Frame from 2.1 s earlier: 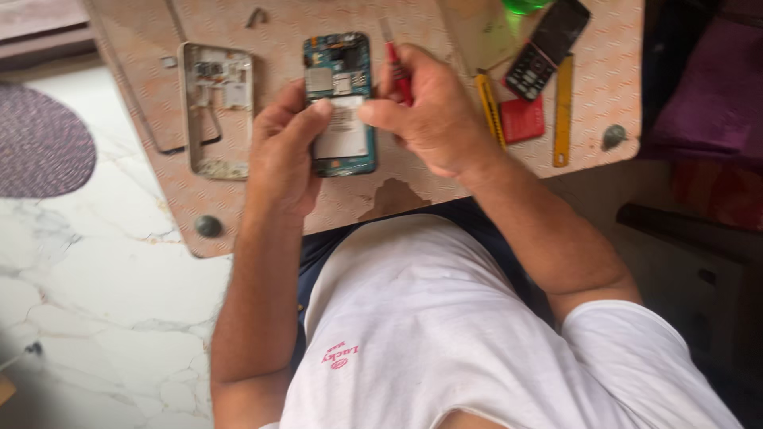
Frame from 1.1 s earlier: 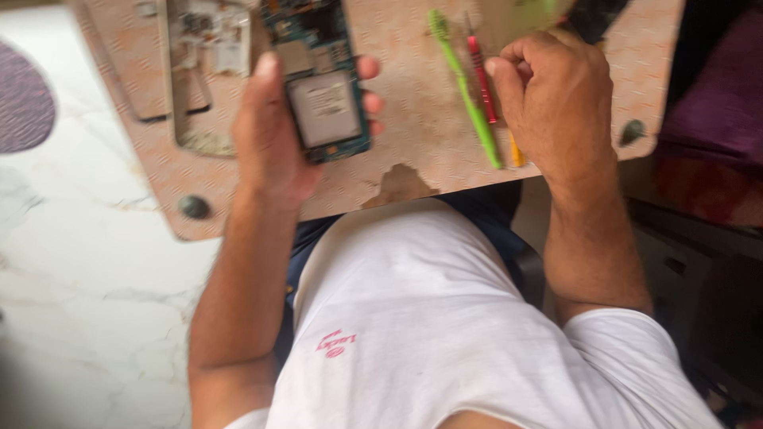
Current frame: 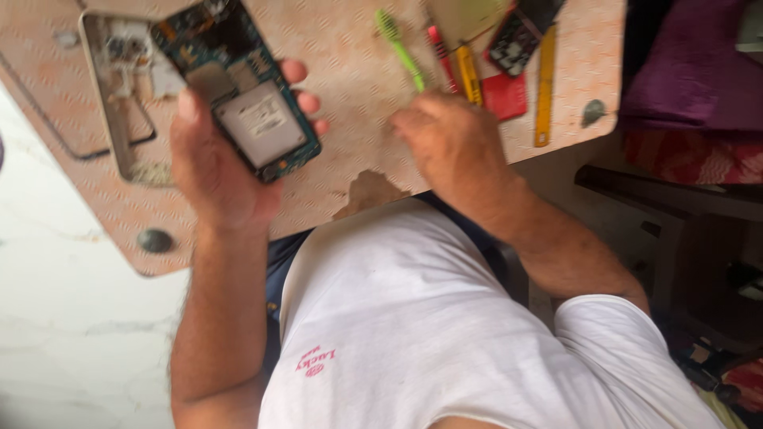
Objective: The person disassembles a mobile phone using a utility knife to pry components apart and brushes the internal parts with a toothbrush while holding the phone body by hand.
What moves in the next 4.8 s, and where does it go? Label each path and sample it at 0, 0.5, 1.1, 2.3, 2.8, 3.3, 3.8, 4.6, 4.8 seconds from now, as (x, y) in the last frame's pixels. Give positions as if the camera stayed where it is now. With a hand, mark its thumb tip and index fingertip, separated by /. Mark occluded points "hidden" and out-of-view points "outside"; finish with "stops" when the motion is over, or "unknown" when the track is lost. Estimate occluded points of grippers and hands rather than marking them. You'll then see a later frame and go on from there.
opened smartphone with exposed circuit board: (236, 89) (254, 95) (265, 104) (260, 105) (264, 105) stops
yellow utility knife: (470, 79) (470, 79) (475, 82) (338, 187) (329, 184) stops
left hand: (176, 101)/(254, 73) (162, 91)/(264, 72) (174, 93)/(276, 67) (201, 102)/(281, 77) (213, 107)/(292, 84) (226, 110)/(293, 78) (234, 110)/(294, 81) stops
right hand: (399, 129)/(395, 120) (469, 104)/(476, 90) (483, 100)/(485, 90) (356, 196)/(340, 175) (350, 192)/(331, 172) (344, 192)/(330, 177) (342, 191)/(329, 174) (344, 183)/(330, 176) (342, 190)/(329, 176)

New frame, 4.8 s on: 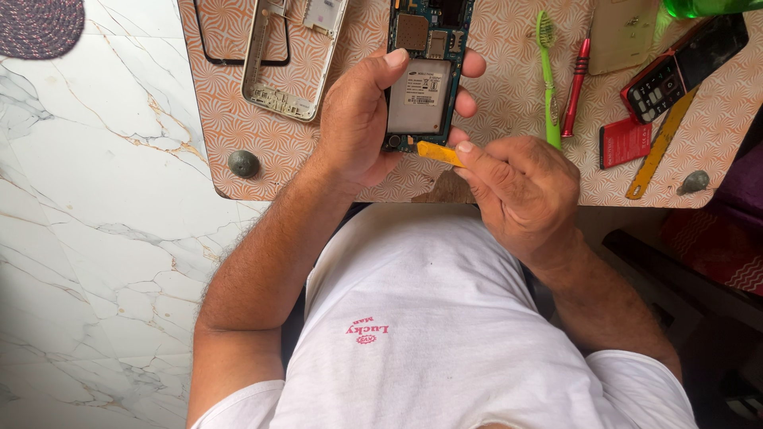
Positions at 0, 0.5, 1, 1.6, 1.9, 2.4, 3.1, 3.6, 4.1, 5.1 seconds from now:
opened smartphone with exposed circuit board: (427, 62) (429, 64) (425, 63) (421, 63) (424, 64) (438, 80) (457, 109) (456, 113) (454, 108) (442, 98)
yellow utility knife: (453, 157) (460, 152) (492, 168) (486, 162) (488, 165) (514, 152) (535, 106) (528, 79) (566, 96) (576, 113)
left hand: (394, 52)/(458, 50) (395, 52)/(465, 53) (386, 43)/(462, 41) (381, 39)/(460, 39) (384, 42)/(461, 39) (404, 82)/(467, 68) (438, 136)/(473, 100) (442, 87)/(474, 93) (422, 68)/(475, 94) (409, 68)/(463, 73)
right hand: (456, 168)/(461, 150) (454, 164)/(460, 132) (485, 177)/(490, 153) (481, 167)/(493, 147) (490, 171)/(499, 155) (507, 158)/(523, 136) (533, 113)/(552, 88) (531, 92)/(550, 62) (562, 111)/(588, 80) (566, 120)/(590, 95)

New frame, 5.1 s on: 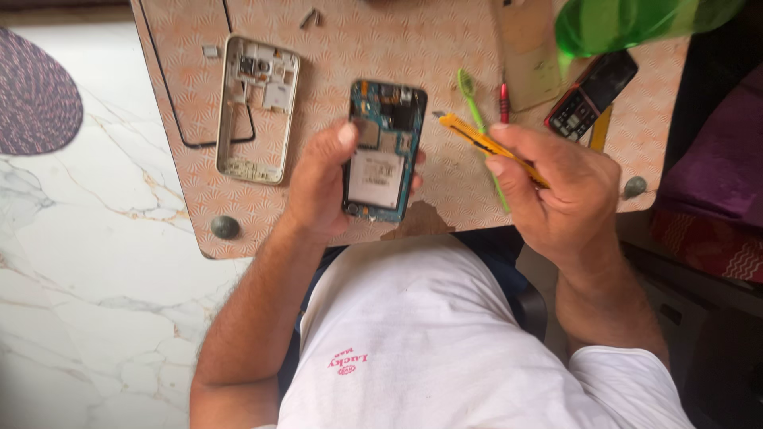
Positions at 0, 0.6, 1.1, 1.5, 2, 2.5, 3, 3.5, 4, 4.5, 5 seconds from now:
opened smartphone with exposed circuit board: (384, 150) (377, 142) (373, 138) (375, 140) (382, 141) (380, 139) (386, 140) stops
yellow utility knife: (495, 149) (467, 177) (458, 175) (454, 175) (456, 173) (455, 174) (458, 177) (455, 176) (531, 157) (548, 156) (548, 156)
left hand: (348, 132)/(401, 126) (360, 140)/(385, 122) (353, 138)/(384, 106) (343, 122)/(393, 109) (393, 174)/(395, 116) (402, 174)/(393, 119) (398, 174)/(400, 113) (406, 172)/(395, 112) (410, 168)/(394, 107) (410, 165)/(390, 107) (400, 165)/(391, 112)
right hand: (489, 156)/(501, 133) (466, 182)/(472, 161) (465, 185)/(463, 162) (471, 177)/(457, 166) (472, 174)/(456, 163) (471, 179)/(457, 165) (472, 180)/(456, 167) (466, 182)/(453, 167) (533, 161)/(543, 151) (433, 167)/(451, 125) (412, 144)/(432, 84)

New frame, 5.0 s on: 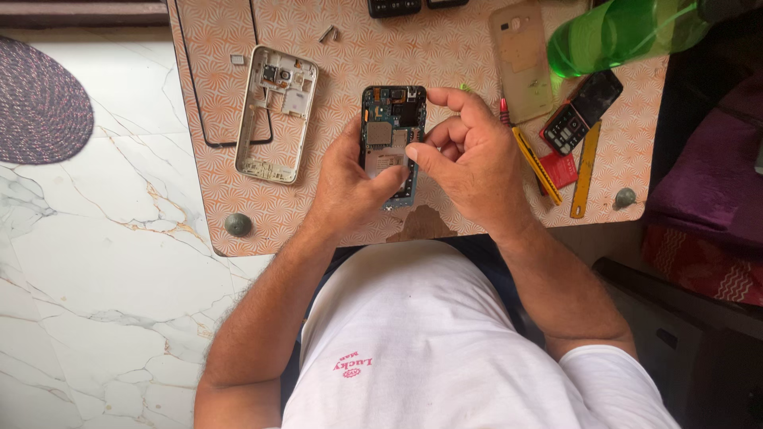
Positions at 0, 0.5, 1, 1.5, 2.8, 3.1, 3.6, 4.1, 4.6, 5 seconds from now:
opened smartphone with exposed circuit board: (390, 144) (393, 146) (406, 156) (402, 148) (401, 156) (404, 155) (406, 160) (412, 165) stops
left hand: (402, 171)/(394, 122) (392, 160)/(396, 125) (405, 175)/(411, 143) (398, 159)/(403, 125) (388, 171)/(409, 136) (385, 173)/(408, 142) (382, 180)/(410, 137) (377, 186)/(412, 147) (379, 181)/(410, 146) (404, 178)/(415, 153)
right hand: (413, 150)/(432, 97) (417, 154)/(435, 98) (429, 173)/(459, 114) (420, 161)/(439, 107) (417, 154)/(425, 133) (421, 154)/(428, 135) (420, 159)/(435, 141) (429, 163)/(443, 148) stops

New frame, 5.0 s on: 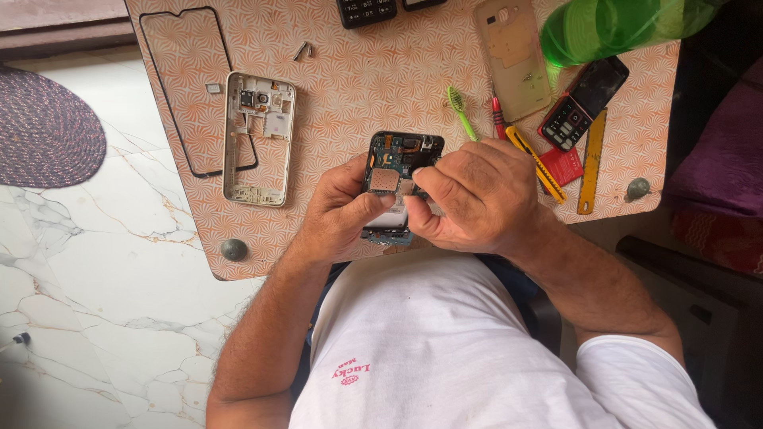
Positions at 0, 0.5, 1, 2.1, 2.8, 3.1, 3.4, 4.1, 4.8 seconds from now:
opened smartphone with exposed circuit board: (398, 187) (402, 183) (404, 186) (391, 173) (390, 178) (394, 183) (388, 183) (383, 177) (396, 190)
left hand: (390, 200)/(401, 172) (400, 204)/(407, 176) (404, 208)/(413, 177) (382, 190)/(396, 156) (378, 193)/(391, 158) (377, 198)/(390, 165) (375, 200)/(397, 159) (375, 192)/(394, 153) (384, 202)/(406, 160)
right hand: (410, 187)/(421, 175) (409, 188)/(421, 175) (411, 194)/(422, 180) (400, 175)/(408, 158) (401, 182)/(413, 162) (405, 189)/(418, 171) (459, 181)/(473, 171) (514, 161)/(525, 151) (524, 171)/(534, 157)

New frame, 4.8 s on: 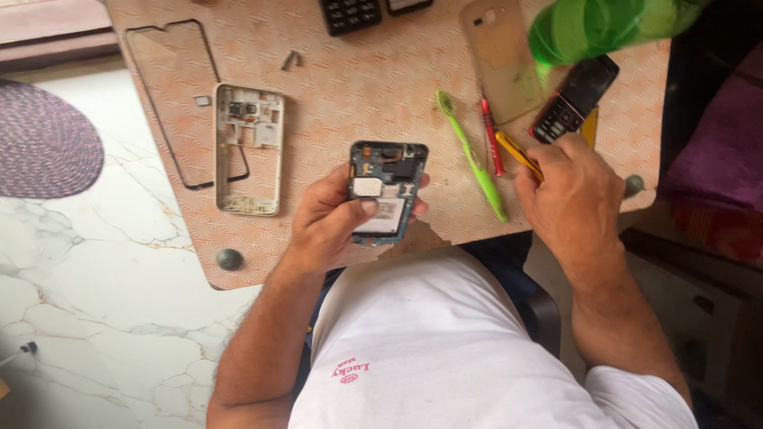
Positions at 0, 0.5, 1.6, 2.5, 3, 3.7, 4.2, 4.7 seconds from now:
yellow utility knife: (526, 162) (562, 201) (502, 158) (499, 159) (502, 151) (501, 152) (508, 132) (517, 135)
left hand: (374, 204)/(395, 161) (374, 214)/(402, 174) (369, 208)/(399, 168) (377, 211)/(404, 170) (378, 211)/(405, 172) (380, 211)/(404, 169) (381, 216)/(407, 173) (382, 217)/(410, 175)
right hand: (518, 168)/(528, 154) (566, 198)/(552, 159) (469, 163)/(467, 143) (461, 161)/(467, 144) (462, 161)/(467, 144) (460, 160)/(465, 143) (474, 147)/(474, 135) (485, 149)/(480, 138)

